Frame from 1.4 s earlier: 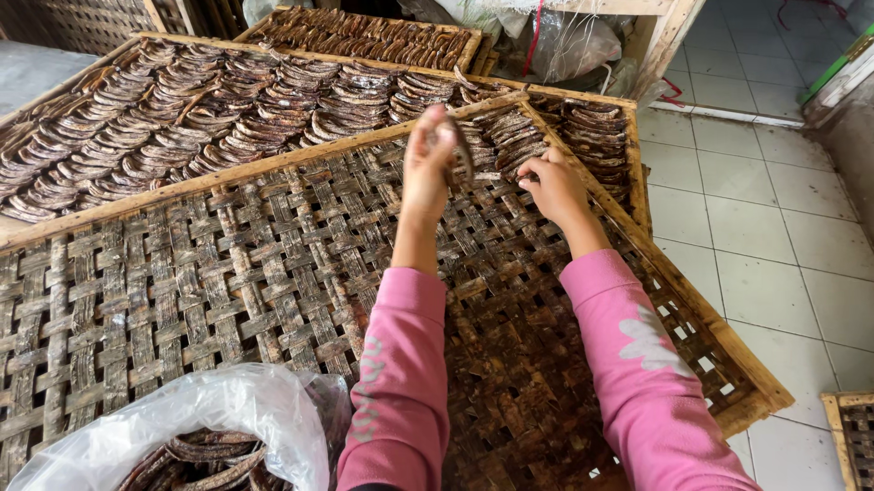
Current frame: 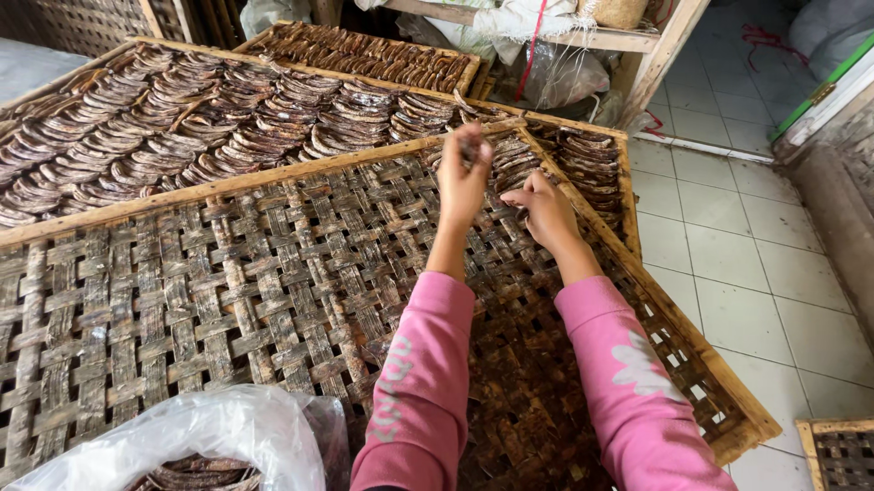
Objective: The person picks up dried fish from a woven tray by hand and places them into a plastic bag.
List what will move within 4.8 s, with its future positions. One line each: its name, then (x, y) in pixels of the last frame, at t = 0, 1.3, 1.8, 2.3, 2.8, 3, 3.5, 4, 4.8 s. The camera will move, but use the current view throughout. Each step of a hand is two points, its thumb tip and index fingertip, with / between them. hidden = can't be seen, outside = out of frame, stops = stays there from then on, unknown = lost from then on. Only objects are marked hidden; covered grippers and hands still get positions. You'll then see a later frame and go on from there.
handful of dried fish: (471, 147) hidden hidden (437, 165) hidden hidden hidden hidden (430, 168)
handful of dried fish: hidden hidden (575, 164) (579, 162) (584, 159) (577, 179) hidden hidden (513, 174)
left hand: (483, 149)/(477, 129) (477, 196)/(486, 146) (476, 186)/(482, 140) (418, 145)/(405, 131) (467, 162)/(473, 137) (465, 185)/(470, 146) (472, 186)/(472, 151) (467, 176)/(464, 138) (405, 137)/(402, 128)
right hand: (523, 203)/(514, 200) (523, 190)/(509, 182) (599, 136)/(580, 137) (531, 191)/(504, 183) (596, 132)/(597, 131) (581, 133)/(585, 141) (520, 184)/(503, 178) (529, 186)/(506, 179) (511, 172)/(502, 165)

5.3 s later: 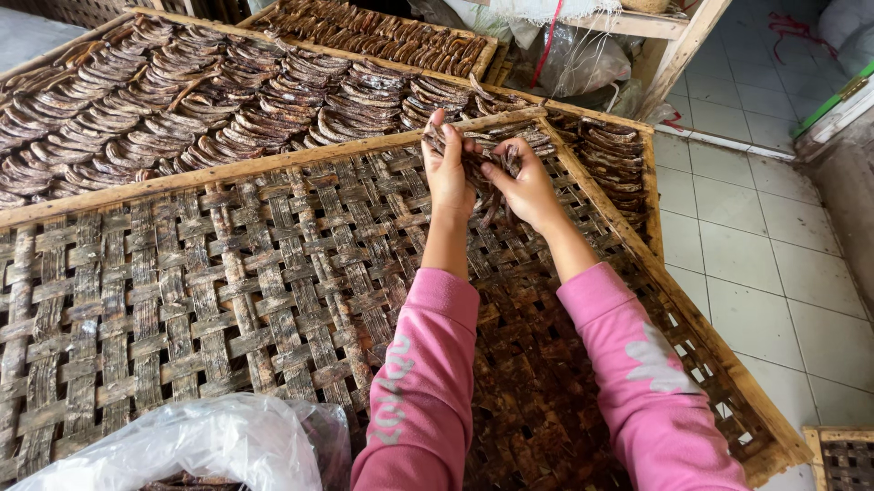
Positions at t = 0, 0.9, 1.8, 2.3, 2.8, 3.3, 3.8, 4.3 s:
handful of dried fish: (460, 153) (545, 132) hidden hidden hidden hidden hidden hidden
handful of dried fish: (497, 175) (599, 112) hidden outside hidden hidden hidden hidden
left hand: (450, 127)/(445, 112) (575, 138)/(530, 107) unknown
right hand: (483, 166)/(494, 159) (588, 101)/(596, 85) unknown

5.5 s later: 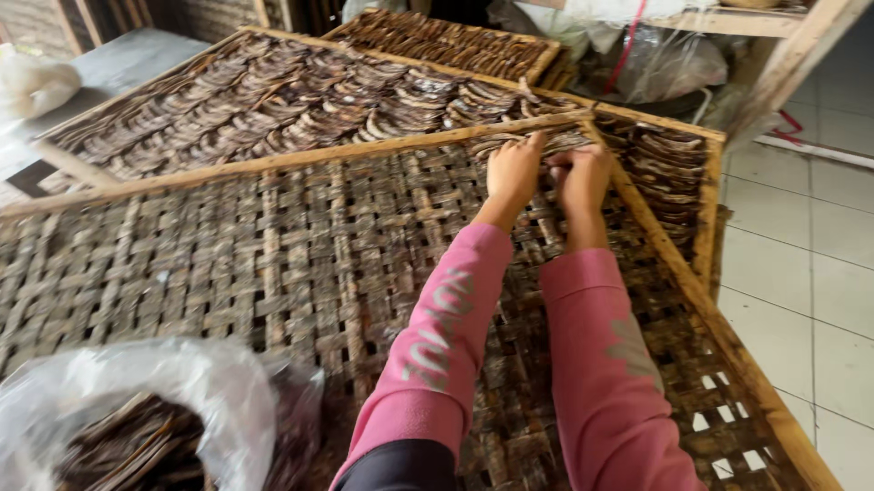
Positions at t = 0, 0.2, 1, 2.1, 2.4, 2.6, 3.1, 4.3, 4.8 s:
handful of dried fish: hidden hidden hidden (502, 116) (469, 135) (479, 121) hidden (473, 140) (470, 120)
handful of dried fish: hidden hidden hidden hidden hidden hidden (599, 145) (591, 121) (596, 125)
left hand: (533, 156)/(538, 144) (529, 158)/(533, 141) (514, 138)/(505, 103) (503, 124)/(494, 89) (455, 104)/(437, 94) (480, 118)/(455, 89) (491, 149)/(498, 100) (457, 103)/(435, 94) (489, 111)/(471, 93)
right hand: (562, 168)/(558, 159) (598, 136)/(598, 132) (549, 150)/(557, 141) (542, 149)/(549, 150) (549, 164)/(530, 150) (548, 162)/(531, 153) (622, 115)/(611, 113) (611, 96)/(596, 101) (549, 151)/(538, 145)

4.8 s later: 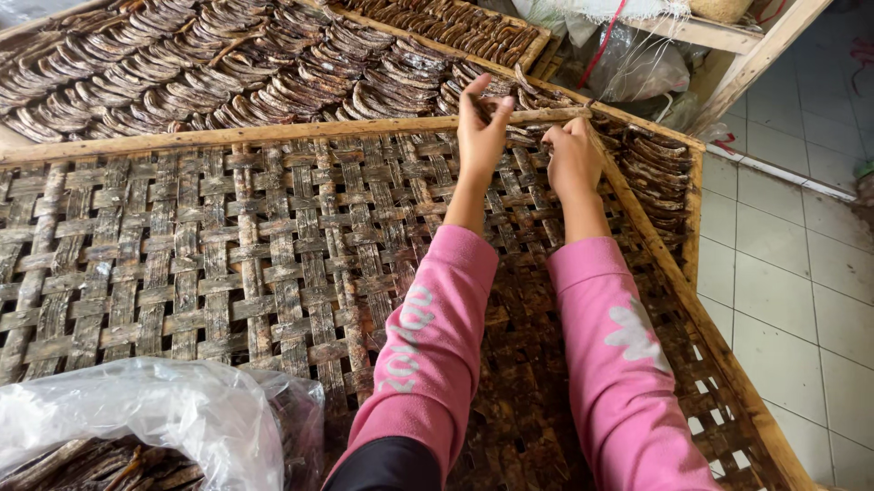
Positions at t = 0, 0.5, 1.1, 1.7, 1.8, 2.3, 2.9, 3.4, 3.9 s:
handful of dried fish: (486, 108) hidden hidden hidden hidden (471, 125) (515, 123) hidden hidden
handful of dried fish: (617, 130) (618, 134) (629, 146) (609, 148) (602, 148) (601, 135) (599, 120) (598, 104) outside
left hand: (509, 101)/(489, 79) (513, 130)/(531, 97) (512, 121)/(516, 88) (518, 132)/(546, 101) (509, 141)/(532, 115) (461, 105)/(455, 91) (504, 89)/(498, 73) outside unknown
right hand: (560, 151)/(549, 143) (651, 114)/(635, 109) (660, 116)/(649, 121) (636, 104)/(628, 114) (622, 105)/(622, 112) (561, 143)/(546, 105) (555, 140)/(549, 121) (584, 41)/(574, 42) outside

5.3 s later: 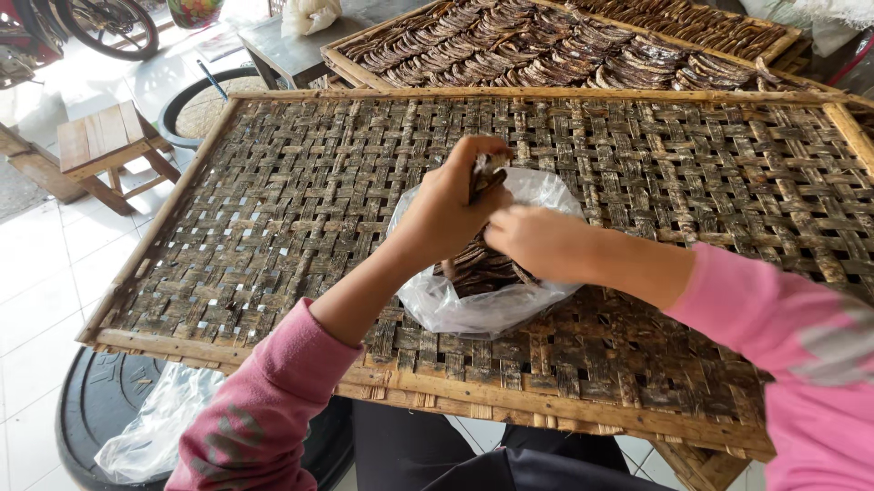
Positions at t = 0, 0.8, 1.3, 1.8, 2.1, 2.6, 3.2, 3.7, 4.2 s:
handful of dried fish: (483, 177) (525, 246) (524, 251) hidden hidden hidden hidden hidden hidden
left hand: (507, 197)/(502, 152) (512, 279)/(524, 232) (515, 274)/(517, 243) (541, 290)/(529, 222) (563, 290)/(534, 229) (553, 299)/(528, 249) (566, 294)/(541, 244) (579, 287)/(552, 243) (569, 288)/(543, 246)
right hand: (521, 247)/(506, 237) (597, 327)/(568, 308) (588, 339)/(560, 311) (593, 293)/(564, 280) (586, 294)/(574, 288) (582, 290)/(572, 284) (556, 233)/(526, 197) (517, 226)/(522, 162) (539, 220)/(563, 192)

